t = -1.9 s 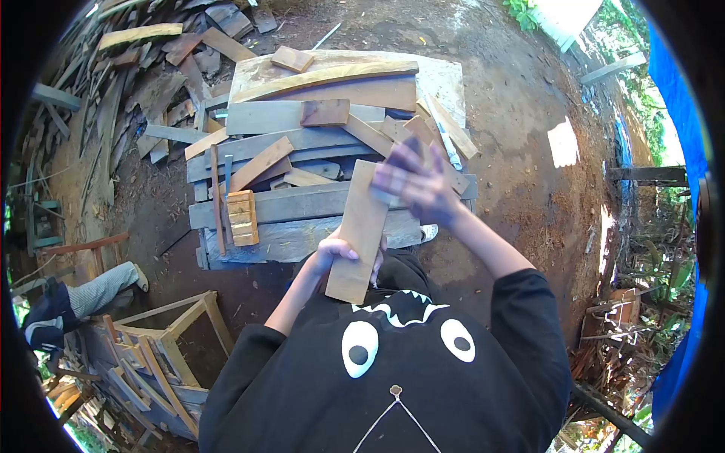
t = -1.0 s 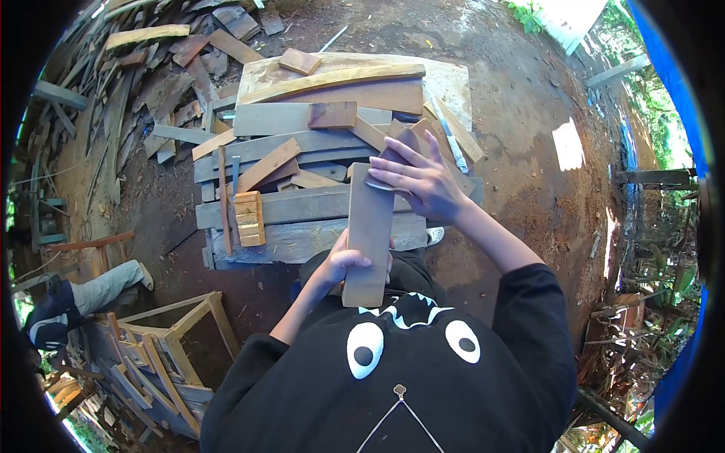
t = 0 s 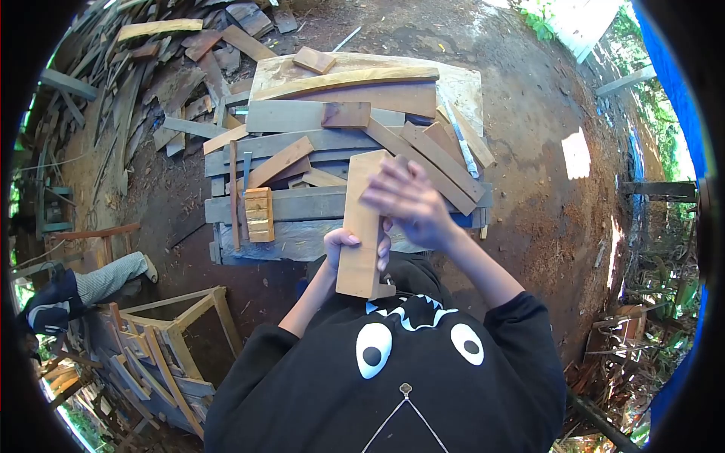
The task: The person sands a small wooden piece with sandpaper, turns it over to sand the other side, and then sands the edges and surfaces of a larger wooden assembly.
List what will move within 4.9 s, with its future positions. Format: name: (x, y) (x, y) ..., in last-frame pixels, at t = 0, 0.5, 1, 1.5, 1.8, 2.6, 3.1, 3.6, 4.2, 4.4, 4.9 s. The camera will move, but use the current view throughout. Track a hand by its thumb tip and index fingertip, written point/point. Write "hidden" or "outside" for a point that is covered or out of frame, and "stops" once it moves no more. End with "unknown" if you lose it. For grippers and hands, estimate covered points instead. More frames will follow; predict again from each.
U-shaped wooden piece: (365, 224) (376, 236) (375, 232) (369, 223) (369, 236) (377, 226) (381, 212) (375, 204) (375, 205) (371, 205) (386, 165)
dark folded sandpaper: (392, 181) (416, 146) (425, 147) (426, 155) (398, 191) (409, 163) (412, 139) (401, 150) (409, 134) (398, 158) (440, 128)
left hand: (349, 242)/(387, 224) (363, 259)/(399, 249) (360, 251)/(405, 242) (388, 226)/(373, 202) (385, 243)/(381, 215) (388, 235)/(386, 201) (391, 226)/(389, 192) (388, 218)/(384, 186) (388, 215)/(380, 180) (387, 216)/(381, 183) (383, 205)/(362, 160)
right hand: (395, 198)/(377, 184) (413, 174)/(392, 164) (452, 132)/(422, 124) (444, 148)/(425, 138) (394, 210)/(370, 200) (404, 191)/(377, 182) (413, 160)/(388, 146) (405, 164)/(382, 147) (399, 159)/(380, 141) (396, 171)/(374, 153) (447, 120)/(434, 115)

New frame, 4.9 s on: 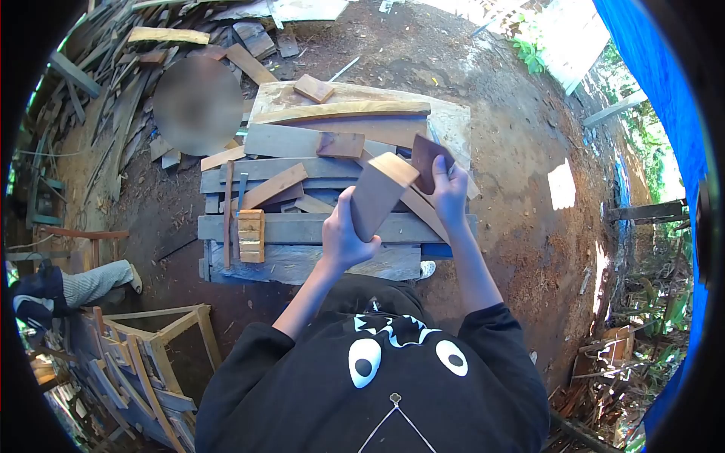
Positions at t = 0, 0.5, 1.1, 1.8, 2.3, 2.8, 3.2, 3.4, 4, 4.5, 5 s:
U-shaped wooden piece: (378, 195) (367, 208) (361, 212) (353, 216) (359, 210) (357, 219) (357, 211) (353, 217) (352, 220) stops
dark folded sandpaper: (429, 162) (396, 196) (369, 218) (375, 205) (379, 217) (381, 199) (365, 207) (372, 197) (368, 199) (366, 205) (357, 212)
left hand: (373, 232)/(356, 189) (366, 221)/(351, 201) (366, 224)/(348, 210) (368, 219)/(350, 209) (368, 222)/(349, 209) (367, 219)/(349, 211) (366, 220)/(347, 210) (364, 217)/(349, 208) (369, 220)/(350, 208) stops
right hand: (436, 155)/(425, 149) (401, 188)/(390, 191) (360, 239)/(348, 218) (361, 219)/(354, 199) (366, 232)/(358, 213) (368, 216)/(362, 194) (351, 222)/(348, 203) (354, 212)/(354, 194) (353, 207)/(355, 200) (358, 209)/(357, 209) (359, 211)/(356, 210)

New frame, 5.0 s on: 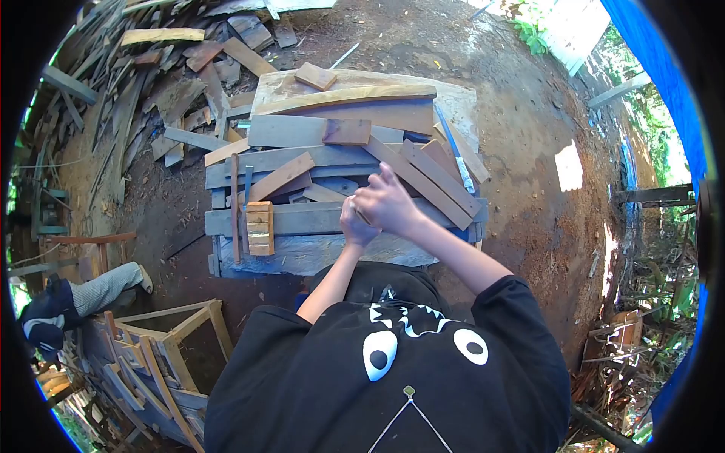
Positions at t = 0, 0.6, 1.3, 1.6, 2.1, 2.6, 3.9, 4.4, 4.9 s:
U-shaped wooden piece: (362, 211) (376, 191) (376, 193) (373, 198) (374, 193) (375, 191) (376, 193) (373, 198) (376, 203)
dark folded sandpaper: (368, 199) (375, 206) (380, 207) (388, 208) (409, 201) (392, 212) (394, 211) (401, 203) (416, 202)
right hand: (370, 198)/(367, 198) (369, 218)/(361, 202) (379, 214)/(373, 196) (385, 217)/(376, 201) (399, 207)/(398, 190) (389, 217)/(383, 199) (387, 215)/(382, 198) (384, 216)/(383, 197) (401, 214)/(399, 196)

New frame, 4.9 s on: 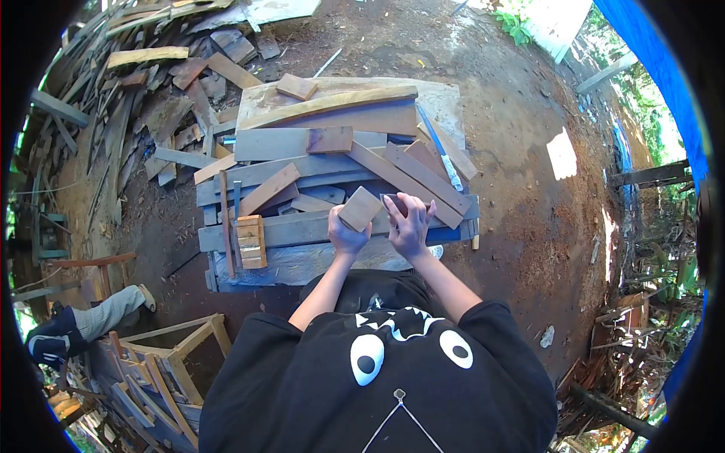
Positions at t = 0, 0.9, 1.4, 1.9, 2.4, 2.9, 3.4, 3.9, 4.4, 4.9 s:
U-shaped wooden piece: (360, 210) (359, 210) (361, 210) (359, 213) (359, 210) (359, 213) (362, 213) (359, 206) (359, 199) (356, 231)
dark folded sandpaper: (398, 206) (390, 210) (373, 232) (386, 217) (383, 219) (381, 220) (374, 230) (380, 220) (414, 191) (404, 198)
left hand: (367, 220)/(347, 209) (368, 219)/(349, 212) (367, 220)/(348, 214) (368, 220)/(348, 213) (369, 219)/(347, 213) (366, 219)/(348, 213) (367, 220)/(348, 214) (370, 217)/(348, 210) (368, 212)/(346, 201) (348, 191)/(347, 195)
right hand: (384, 219)/(380, 201) (373, 226)/(371, 208) (367, 239)/(360, 223) (372, 230)/(367, 214) (371, 229)/(368, 213) (372, 232)/(366, 217) (367, 242)/(358, 229) (375, 228)/(369, 213) (404, 193)/(402, 179) (423, 181)/(413, 168)

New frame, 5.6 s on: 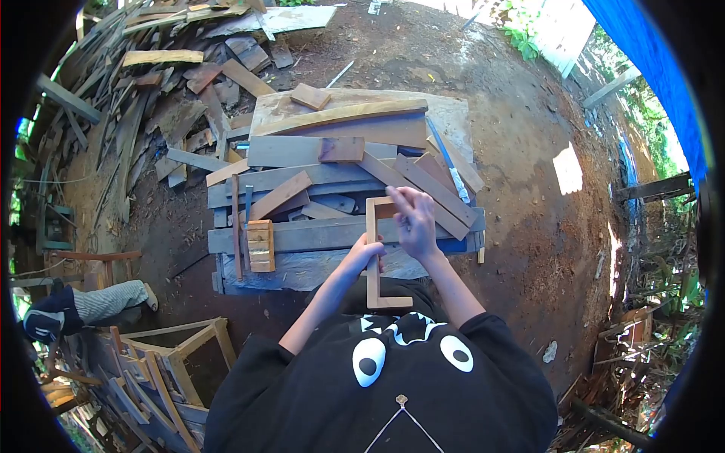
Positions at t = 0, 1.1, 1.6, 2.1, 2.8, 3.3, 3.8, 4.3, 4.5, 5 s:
dark folded sandpaper: (401, 203) (394, 210) (399, 208) (414, 205) (414, 199) (399, 204) (414, 205) (407, 199) (411, 202) (427, 206)
right hand: (396, 211)/(391, 189) (392, 226)/(388, 193) (399, 218)/(395, 191) (408, 217)/(405, 190) (413, 201)/(429, 176) (400, 220)/(399, 180) (408, 213)/(411, 183) (400, 201)/(404, 177) (407, 201)/(410, 179) (424, 196)/(427, 175)

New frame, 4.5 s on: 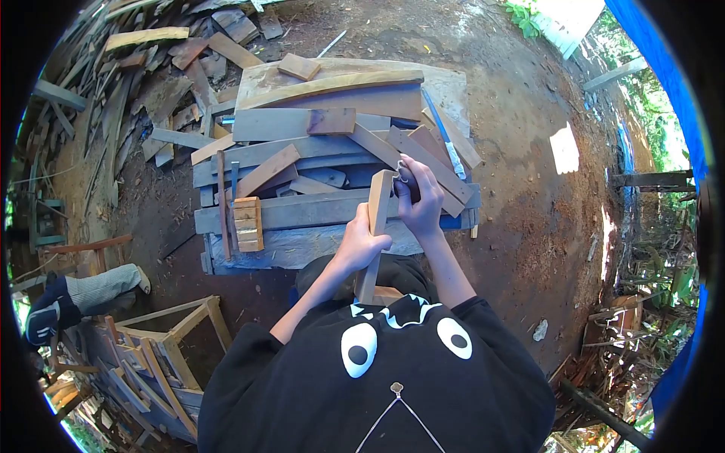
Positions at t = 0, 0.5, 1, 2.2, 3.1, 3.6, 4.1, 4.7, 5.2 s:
U-shaped wooden piece: (376, 231) (366, 232) (368, 231) (345, 221) (287, 154) (286, 157) (298, 157) (338, 203) (352, 224)
dark folded sandpaper: (406, 181) (423, 186) (408, 185) (450, 170) (444, 218) (439, 223) (424, 218) (368, 197) (352, 205)
left hand: (388, 240)/(375, 211) (377, 235)/(365, 213) (380, 238)/(368, 212) (350, 209)/(347, 210) (289, 141)/(270, 151) (274, 145)/(267, 161) (292, 148)/(291, 142) (342, 207)/(330, 192) (358, 219)/(342, 203)
right hand: (401, 180)/(405, 156) (419, 175)/(424, 152) (406, 180)/(413, 160) (462, 165)/(449, 153) (463, 214)/(446, 204) (454, 216)/(444, 209) (434, 213)/(428, 203) (373, 204)/(370, 184) (357, 222)/(353, 205)

